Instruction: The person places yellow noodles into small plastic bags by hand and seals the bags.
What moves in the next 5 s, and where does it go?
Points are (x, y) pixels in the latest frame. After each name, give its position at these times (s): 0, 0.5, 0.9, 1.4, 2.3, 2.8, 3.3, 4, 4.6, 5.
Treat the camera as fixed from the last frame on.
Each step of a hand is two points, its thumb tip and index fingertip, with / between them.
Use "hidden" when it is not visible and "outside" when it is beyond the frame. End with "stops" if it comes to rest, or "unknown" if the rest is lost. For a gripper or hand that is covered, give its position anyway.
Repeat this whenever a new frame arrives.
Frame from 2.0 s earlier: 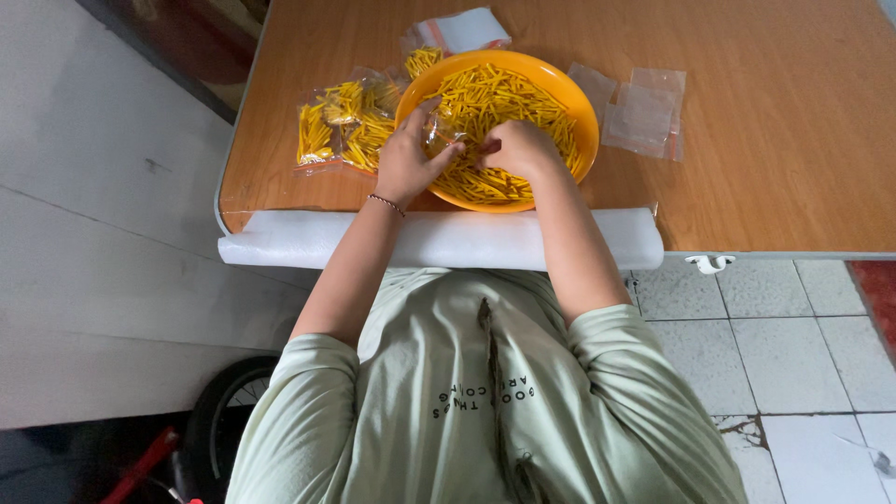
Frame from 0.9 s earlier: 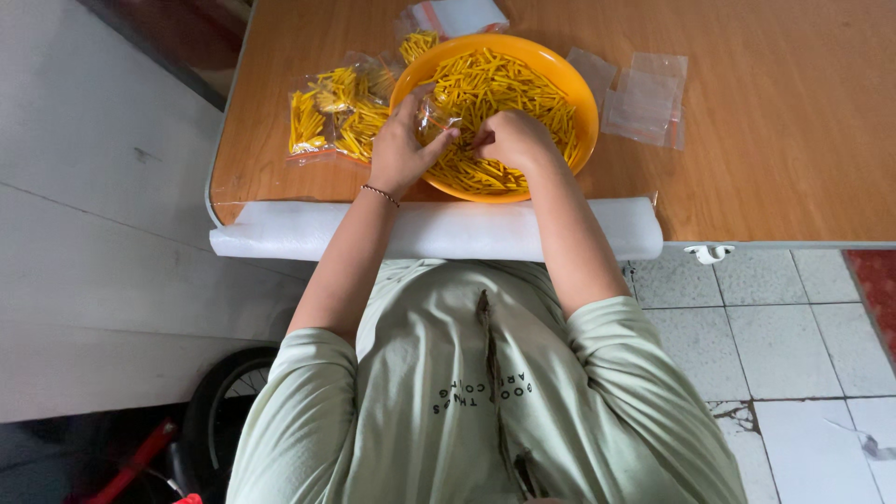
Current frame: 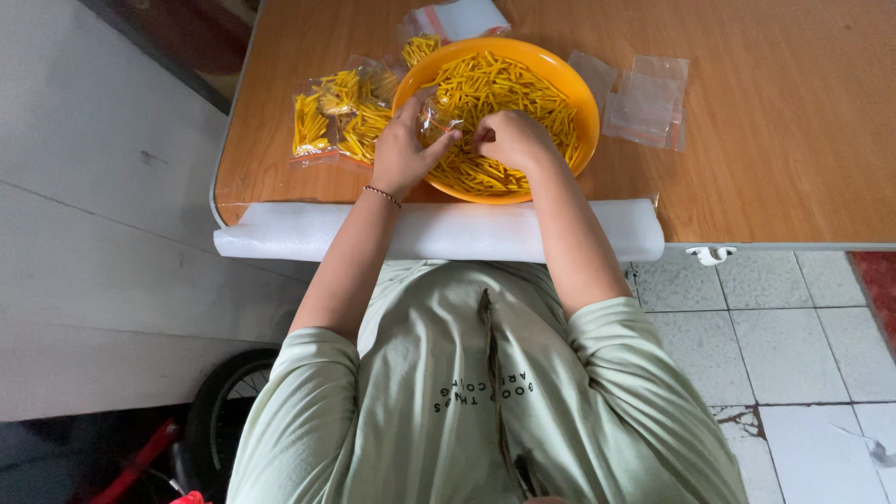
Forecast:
right hand: (477, 149)/(477, 147) (480, 123)/(471, 125) (467, 99)/(467, 90) (462, 107)/(460, 104) (473, 155)/(470, 148) (474, 153)/(472, 150) (481, 139)/(470, 136) (462, 103)/(465, 96) (467, 103)/(466, 105) (470, 154)/(478, 146)

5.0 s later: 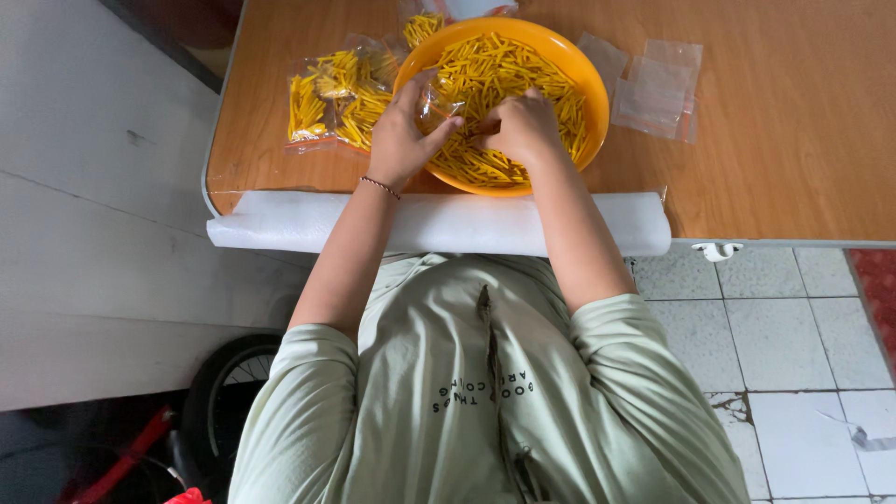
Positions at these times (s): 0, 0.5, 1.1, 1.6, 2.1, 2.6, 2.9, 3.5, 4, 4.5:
right hand: (474, 143)/(482, 134) (480, 138)/(480, 139) (477, 88)/(478, 86) (461, 96)/(460, 91) (481, 124)/(481, 123) (480, 137)/(471, 124) (463, 134)/(473, 124) (462, 132)/(474, 130) (454, 132)/(476, 119) (470, 136)/(475, 130)

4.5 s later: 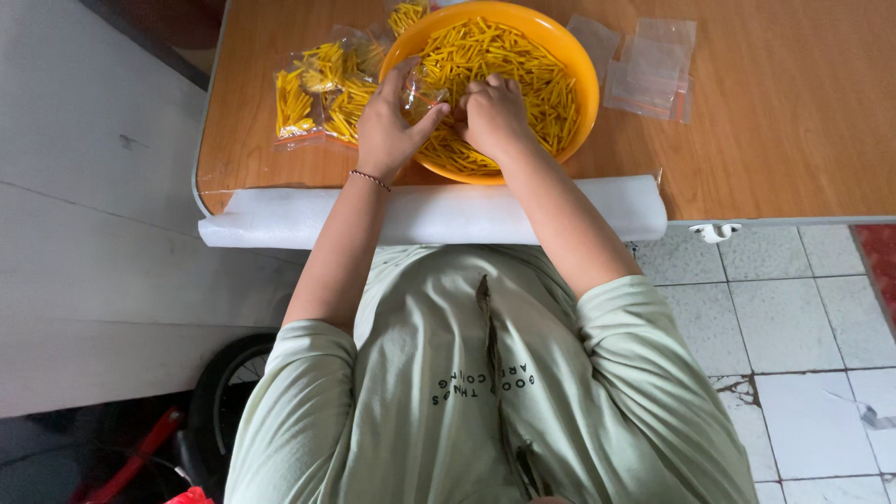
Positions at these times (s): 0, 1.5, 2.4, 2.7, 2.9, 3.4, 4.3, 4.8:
left hand: (445, 108)/(416, 62) (444, 108)/(416, 63) (449, 112)/(416, 62) (449, 110)/(414, 58) (450, 113)/(415, 58) (455, 124)/(428, 70) stops
right hand: (460, 125)/(465, 119) (457, 113)/(459, 117) (456, 73)/(450, 61) (454, 79)/(451, 67) (448, 90)/(448, 80) (442, 95)/(436, 84) (460, 70)/(453, 73) (463, 127)/(477, 109)

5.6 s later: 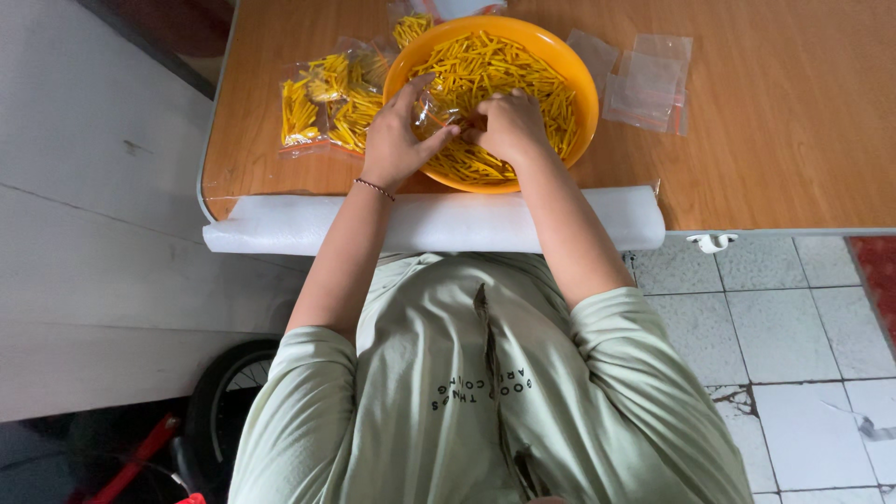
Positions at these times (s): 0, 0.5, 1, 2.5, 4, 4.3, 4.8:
right hand: (460, 133)/(476, 122) (468, 129)/(473, 122) (462, 131)/(473, 122) (443, 110)/(444, 103) (462, 132)/(465, 127) (465, 125)/(468, 127) (462, 96)/(452, 94)

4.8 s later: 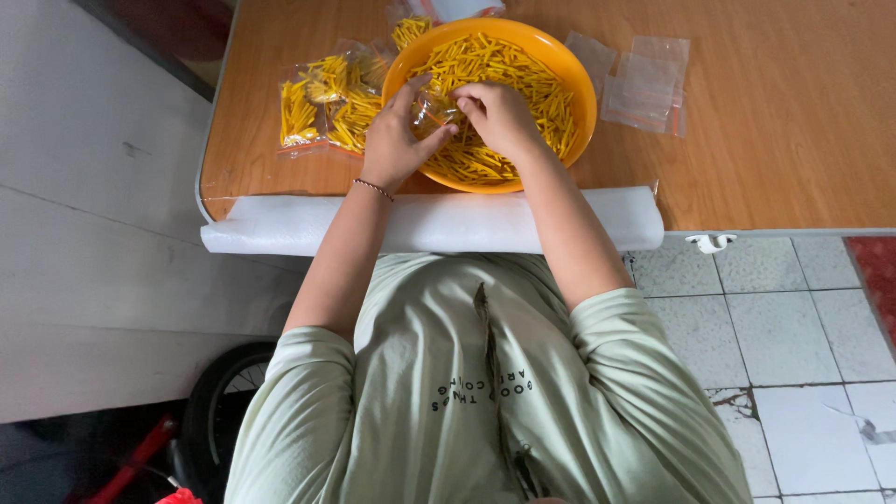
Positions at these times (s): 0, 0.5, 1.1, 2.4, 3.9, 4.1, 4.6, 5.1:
small clear zip bag of yellow noodles: (434, 109) (433, 111) (434, 117) (438, 72) (390, 53) stops
left hand: (454, 129)/(428, 77) (454, 130)/(427, 79) (458, 136)/(434, 82) (413, 107)/(411, 74) (404, 91)/(396, 83) (402, 90)/(397, 88) (396, 86)/(392, 76) (397, 87)/(392, 85)
right hand: (461, 100)/(451, 97) (459, 85)/(455, 81) (440, 117)/(435, 111) (474, 79)/(467, 52) (461, 138)/(456, 125) (458, 135)/(465, 120) (458, 133)/(456, 125) (459, 130)/(458, 123)

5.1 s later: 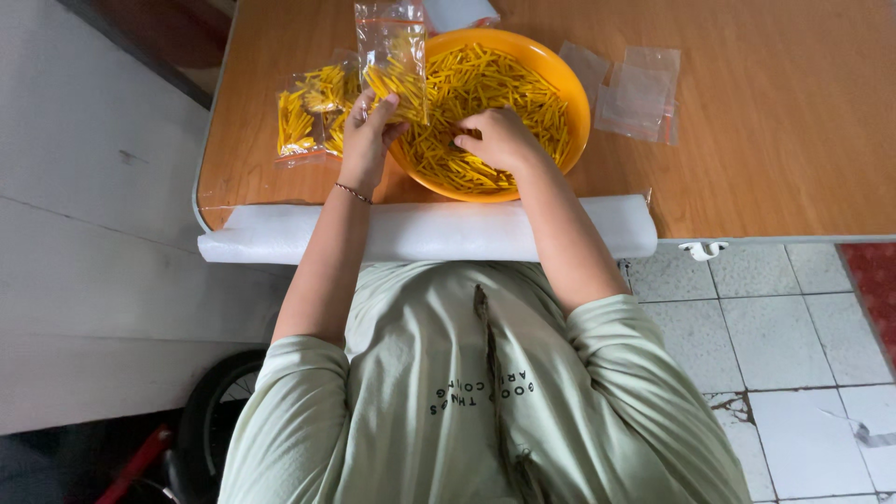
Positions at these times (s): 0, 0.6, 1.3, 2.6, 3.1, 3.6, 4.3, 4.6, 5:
small clear zip bag of yellow noodles: (393, 64) (392, 69) (417, 82) (440, 106) (403, 74) (402, 76) (405, 75) (409, 78) (427, 86)
left hand: (394, 96)/(389, 94) (392, 96)/(388, 98) (421, 119)/(402, 87) (432, 134)/(423, 91) (411, 110)/(397, 90) (410, 108)/(396, 91) (410, 111)/(399, 93) (411, 113)/(399, 87) (421, 121)/(414, 97)
right hand: (456, 138)/(455, 131) (457, 131)/(456, 104) (505, 61)/(514, 50) (476, 79)/(468, 78) (469, 108)/(470, 109) (459, 150)/(476, 146) (468, 120)/(469, 115) (491, 69)/(482, 62) (523, 53)/(528, 46)

